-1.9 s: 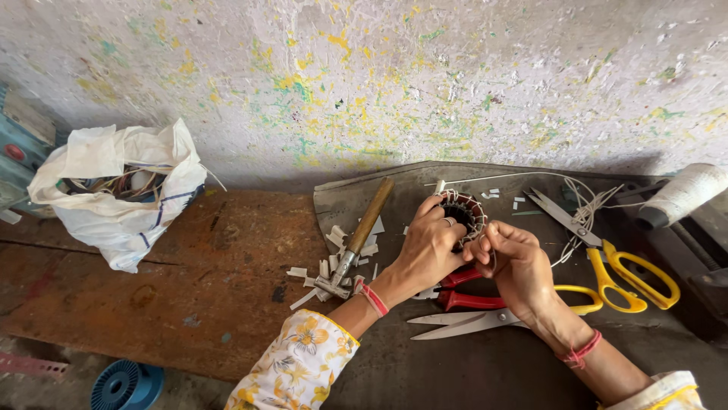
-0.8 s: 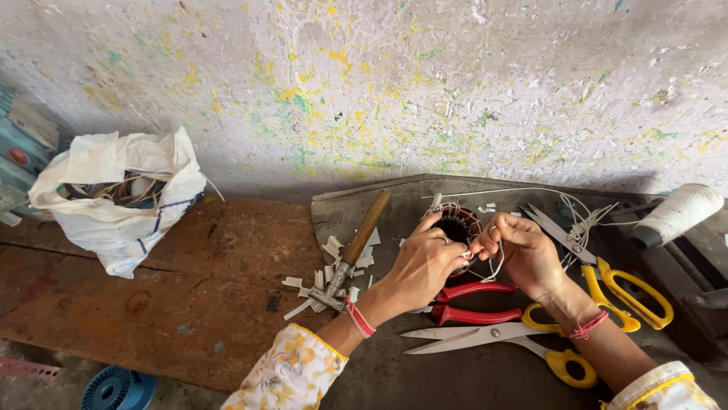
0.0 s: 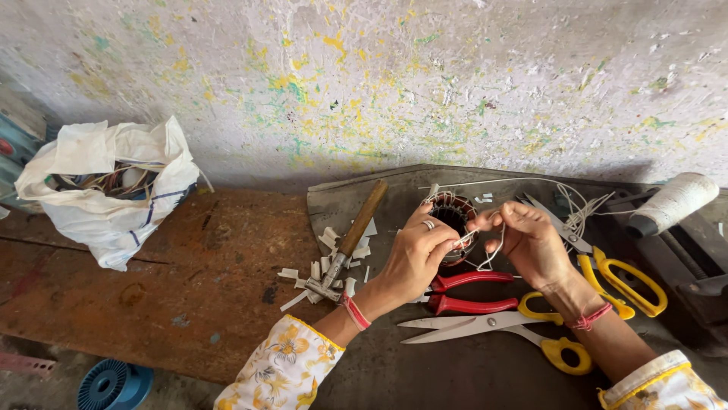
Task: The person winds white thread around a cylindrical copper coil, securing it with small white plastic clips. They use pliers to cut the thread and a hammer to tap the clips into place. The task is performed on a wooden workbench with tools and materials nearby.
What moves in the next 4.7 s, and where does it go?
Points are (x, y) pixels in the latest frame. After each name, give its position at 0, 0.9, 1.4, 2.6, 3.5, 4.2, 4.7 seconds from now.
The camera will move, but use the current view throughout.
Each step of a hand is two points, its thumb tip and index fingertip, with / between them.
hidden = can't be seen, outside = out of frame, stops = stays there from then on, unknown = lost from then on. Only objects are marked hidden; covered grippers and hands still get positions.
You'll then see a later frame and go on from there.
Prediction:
white binding thread: (496, 241) (478, 251) (464, 242) (460, 240) (470, 239) (507, 215) (521, 208)
right hand: (508, 207)/(500, 223) (482, 242)/(489, 210) (459, 252)/(452, 227) (455, 246)/(455, 234) (480, 237)/(480, 232) (573, 193)/(584, 196) (624, 170)/(610, 188)

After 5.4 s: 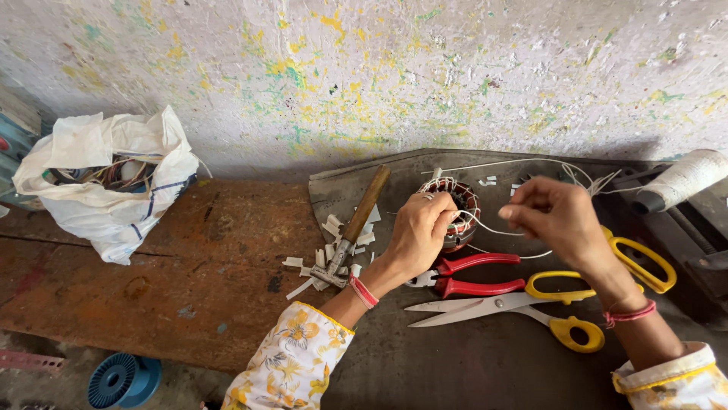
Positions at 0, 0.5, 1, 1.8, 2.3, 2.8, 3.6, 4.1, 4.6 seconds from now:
white binding thread: (489, 228) (483, 227) (474, 237) (477, 235) (474, 234) (462, 233) (461, 209) (469, 230) (458, 216)
right hand: (512, 210)/(516, 205) (500, 215)/(496, 204) (488, 240)/(480, 232) (489, 250)/(504, 240) (481, 248)/(494, 240) (455, 252)/(471, 244) (454, 244)/(464, 216) (484, 228)/(473, 216) (464, 218)/(468, 199)

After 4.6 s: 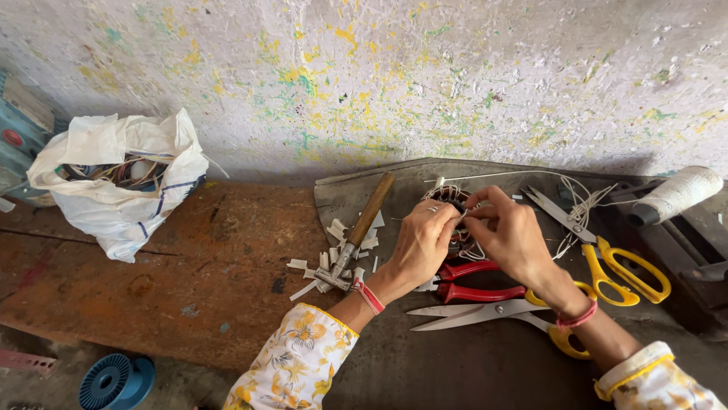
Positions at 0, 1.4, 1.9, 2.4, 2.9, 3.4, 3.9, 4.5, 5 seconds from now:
white binding thread: (464, 219) (487, 233) (470, 229) (468, 231) (466, 237) (477, 234) (467, 234) (466, 239) (481, 233)
right hand: (469, 221)/(474, 203) (496, 208)/(495, 202) (468, 241)/(478, 214) (474, 241)/(481, 233) (469, 250)/(473, 245) (472, 239)/(477, 229) (471, 248)/(470, 237) (465, 253)/(470, 245) (485, 235)/(487, 229)

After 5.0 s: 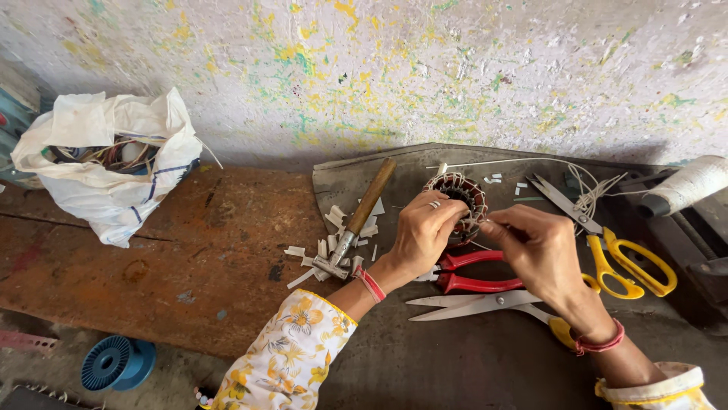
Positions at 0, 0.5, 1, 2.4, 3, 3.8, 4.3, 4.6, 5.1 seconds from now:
white binding thread: (483, 223) (499, 221) (479, 223) (475, 220) (483, 225) (469, 228) (472, 233) (472, 226) (466, 231)
right hand: (487, 226)/(489, 219) (489, 227)/(499, 209) (483, 229)/(485, 218) (480, 223)/(485, 226) (478, 235)/(482, 235) (465, 241)/(470, 231) (464, 245)/(475, 233) (471, 236)/(478, 225) (463, 246)/(462, 234)

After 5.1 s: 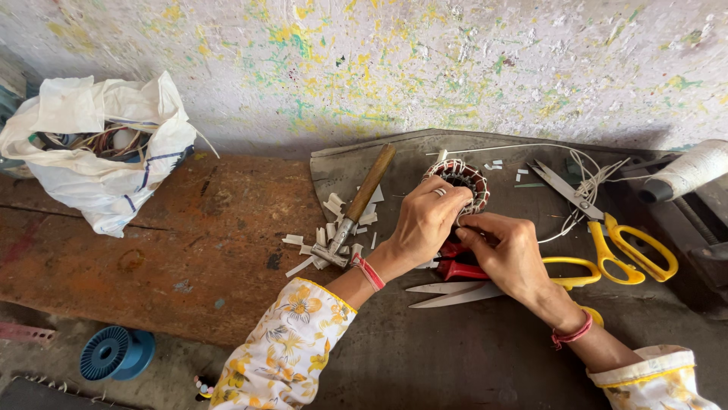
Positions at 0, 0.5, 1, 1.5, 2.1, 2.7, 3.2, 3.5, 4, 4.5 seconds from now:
white binding thread: (464, 219) (476, 223) (475, 217) (481, 217) (488, 203) (489, 205) (492, 203) (489, 211) (491, 223) (509, 242)
left hand: (463, 200)/(468, 192) (462, 201)/(468, 194) (461, 205)/(470, 195) (467, 212)/(475, 202) (465, 214)/(473, 205) (470, 225)/(472, 210) (470, 226)/(470, 213) (487, 241)/(479, 204) (484, 236)/(462, 222) (481, 244)/(460, 229)
right hand: (461, 233)/(461, 221) (491, 226)/(485, 218) (488, 223)/(482, 217) (489, 220)/(488, 220) (508, 201)/(501, 206) (507, 202)/(500, 209) (508, 202)/(501, 207) (501, 209)/(496, 216) (503, 200)/(496, 221) (520, 167)/(519, 188)

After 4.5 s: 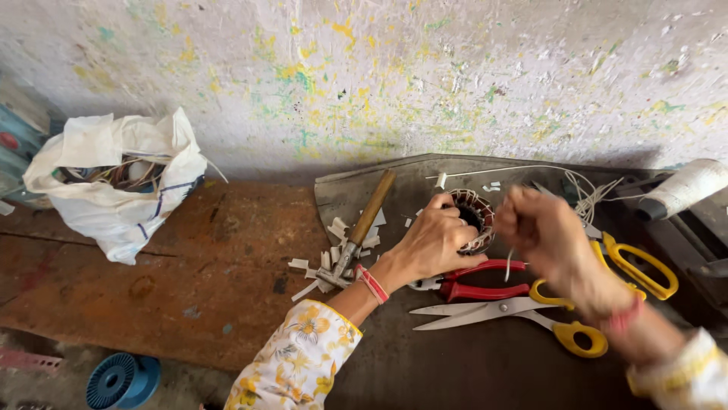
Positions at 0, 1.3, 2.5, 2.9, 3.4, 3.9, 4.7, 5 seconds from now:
white binding thread: (508, 260) (495, 204) (485, 216) (503, 216) (495, 219) stops
red-handled cutting pliers: (454, 282) (454, 282) (454, 282) (455, 283) (449, 286) (451, 307) (480, 270) (481, 256)
left hand: (481, 261)/(461, 247) (476, 237)/(471, 233) (469, 225)/(466, 224) (474, 221)/(472, 221) stops
right hand: (515, 188)/(515, 207) (492, 176)/(493, 196) (496, 172)/(489, 190) (476, 318)/(476, 280) (472, 307)/(465, 260) (485, 306)/(454, 296) (515, 270)/(487, 265) (502, 262)/(488, 246)

